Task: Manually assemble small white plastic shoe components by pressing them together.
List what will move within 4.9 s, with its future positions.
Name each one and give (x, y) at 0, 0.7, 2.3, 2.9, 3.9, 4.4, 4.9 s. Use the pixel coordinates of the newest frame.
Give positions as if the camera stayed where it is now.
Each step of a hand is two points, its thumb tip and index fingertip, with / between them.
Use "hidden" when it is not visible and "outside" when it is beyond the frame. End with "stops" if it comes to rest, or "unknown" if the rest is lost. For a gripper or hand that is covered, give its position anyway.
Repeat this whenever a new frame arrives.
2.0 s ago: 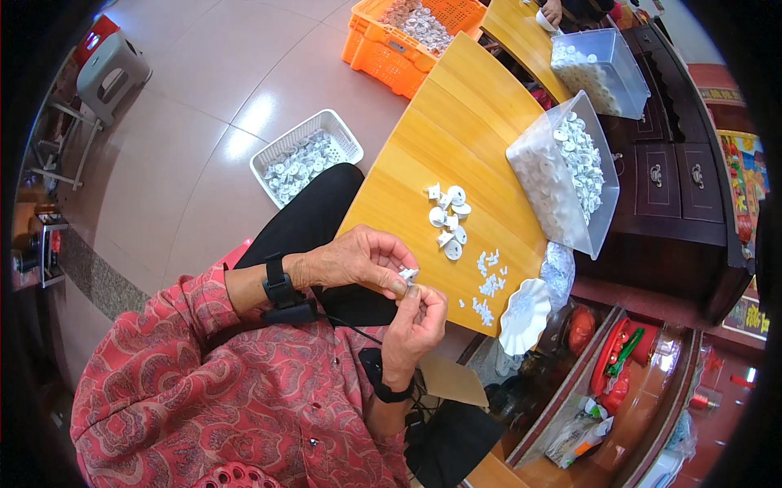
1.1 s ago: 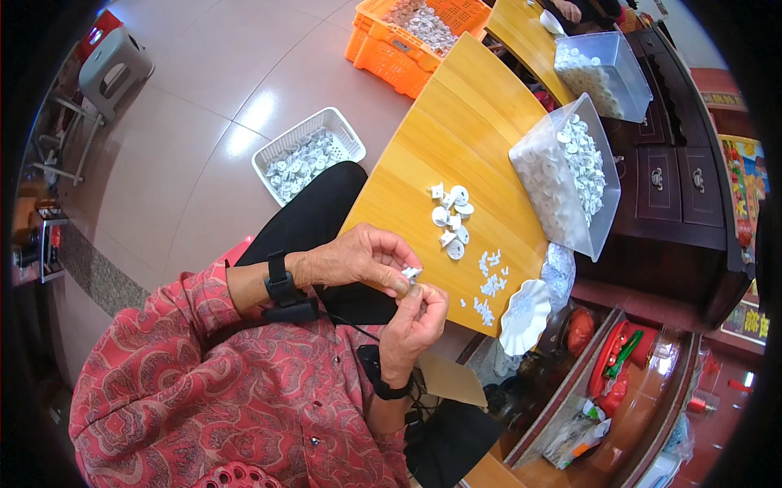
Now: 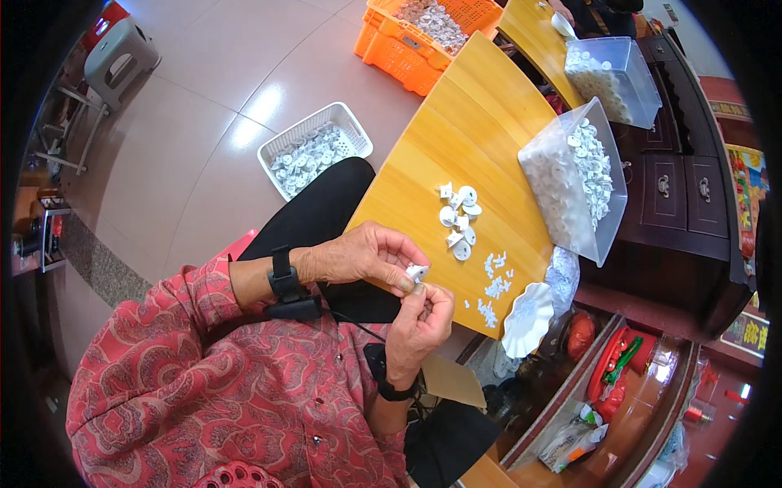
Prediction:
white plastic disc component: (417, 272) (416, 272) (427, 262) (401, 269) (415, 259) (419, 270) hidden
small white plastic pin: (467, 304) (467, 304) (467, 304) (467, 303) (446, 292) (436, 283) (440, 280)
left hand: (408, 283)/(423, 266) (406, 284)/(421, 268) (413, 256)/(414, 247) (413, 251)/(409, 259) (414, 262)/(419, 254) (420, 271)/(428, 265) (425, 272)/(426, 271)
right hand: (417, 286)/(421, 292) (419, 288)/(418, 288) (430, 268)/(434, 274) (453, 325)/(468, 306) (447, 299)/(448, 294) (437, 289)/(440, 280) (442, 287)/(444, 281)

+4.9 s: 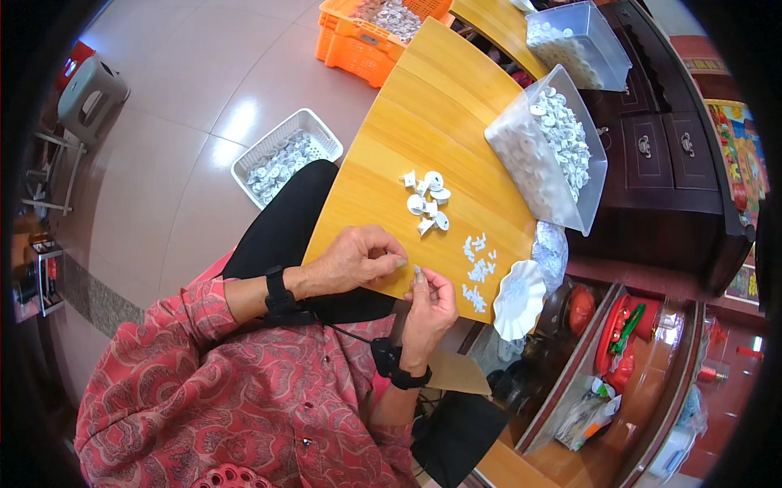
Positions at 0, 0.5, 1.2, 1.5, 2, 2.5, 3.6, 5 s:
white plastic disc component: hidden hidden hidden (376, 234) (377, 244) (381, 254) (385, 260) (387, 264)
left hand: (400, 263)/(402, 263) (405, 274)/(408, 265) (395, 251)/(398, 243) (387, 242)/(391, 235) (373, 241)/(385, 235) (376, 255)/(392, 242) (373, 248)/(391, 249) (379, 258)/(390, 255)
right hand: (421, 276)/(423, 270) (421, 276)/(426, 271) (439, 295)/(442, 289) (417, 304)/(426, 292) (407, 302)/(411, 299) (409, 284)/(412, 281) (398, 273)/(399, 276) (395, 275)/(396, 279)

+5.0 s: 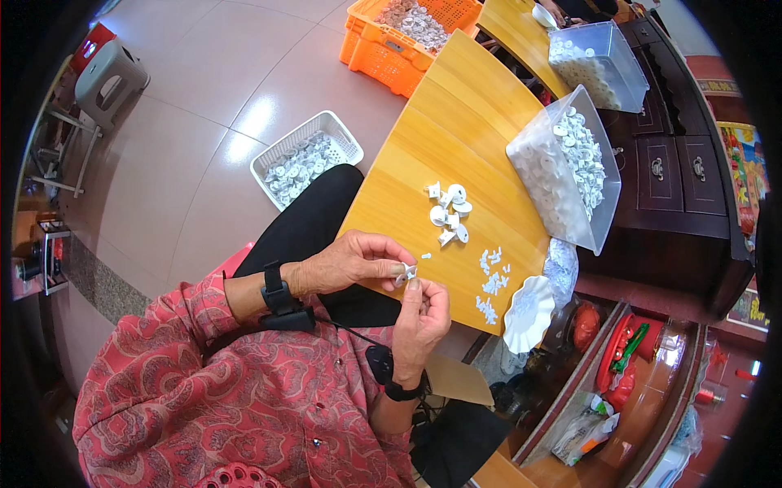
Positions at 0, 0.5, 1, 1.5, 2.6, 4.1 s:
white plastic disc component: (407, 272) (400, 252) hidden hidden hidden hidden
white plastic disc component: (446, 238) (446, 238) (446, 238) (446, 238) (418, 259) (408, 273)
small white plastic pin: (426, 256) (426, 256) (426, 256) (428, 281) hidden hidden
left hand: (400, 266)/(410, 263) (393, 248)/(404, 245) (311, 158)/(313, 160) (403, 204)/(403, 198) (415, 257)/(413, 252) (395, 272)/(405, 264)
right hand: (414, 284)/(414, 288) (417, 274)/(417, 276) (437, 270)/(440, 263) (424, 305)/(432, 280) (419, 295)/(425, 292) (408, 282)/(422, 277)

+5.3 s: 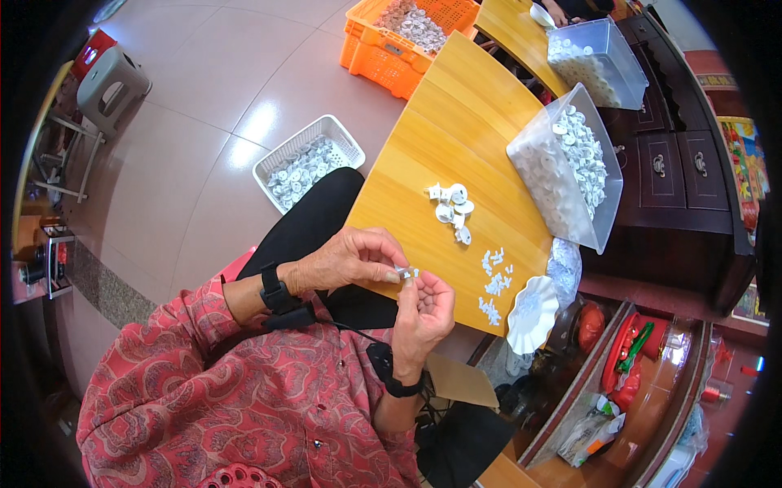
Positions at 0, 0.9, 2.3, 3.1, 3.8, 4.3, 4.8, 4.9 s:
white plastic disc component: (407, 273) (321, 168) hidden hidden hidden hidden hidden hidden
white plastic disc component: (434, 192) (434, 192) (434, 192) (434, 192) (427, 231) (425, 237) (416, 253) (414, 254)
left hand: (394, 277)/(400, 269) (324, 160)/(326, 159) (398, 294)/(401, 294) (418, 220)/(416, 206) (416, 225)/(422, 204) (412, 247)/(421, 236) (407, 268)/(422, 247) (406, 267)/(420, 242)
right hand: (410, 279)/(422, 274) (453, 266)/(465, 252) (411, 302)/(413, 299) (414, 285)/(415, 275) (415, 279)/(418, 277) (421, 280)/(424, 276) stops

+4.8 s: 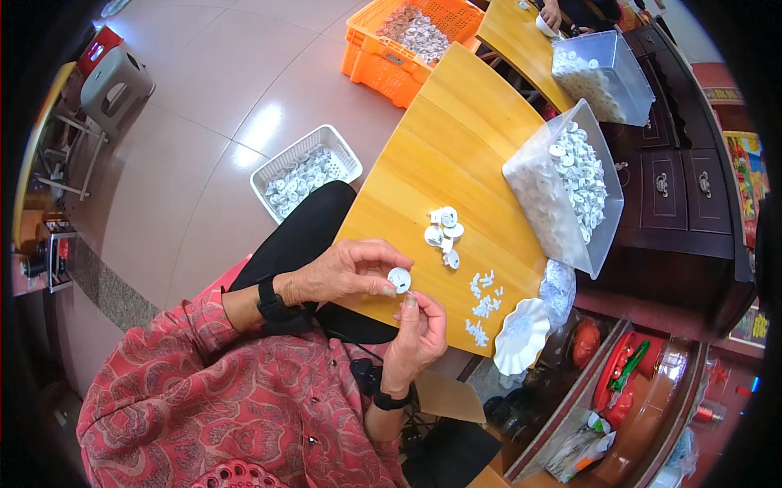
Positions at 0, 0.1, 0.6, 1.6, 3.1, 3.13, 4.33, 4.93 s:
white plastic disc component: (398, 279) (396, 280) (393, 284) (381, 289) (381, 283) (381, 283) hidden hidden
bunch of small white plastic pins: (477, 332) (477, 332) (477, 332) (477, 332) (477, 332) (477, 332) (473, 328) (442, 314)
left hand: (391, 292)/(407, 271) (390, 291)/(405, 266) (384, 296)/(399, 272) (377, 308)/(397, 287) (376, 305)/(394, 282) (376, 304)/(394, 282) (291, 171)/(291, 170) (314, 168)/(313, 157)
right hand: (409, 300)/(415, 295) (406, 299)/(411, 294) (399, 297)/(404, 295) (391, 297)/(397, 302) (389, 294)/(390, 297) (390, 293)/(390, 296) (473, 347)/(491, 330) (457, 330)/(463, 319)

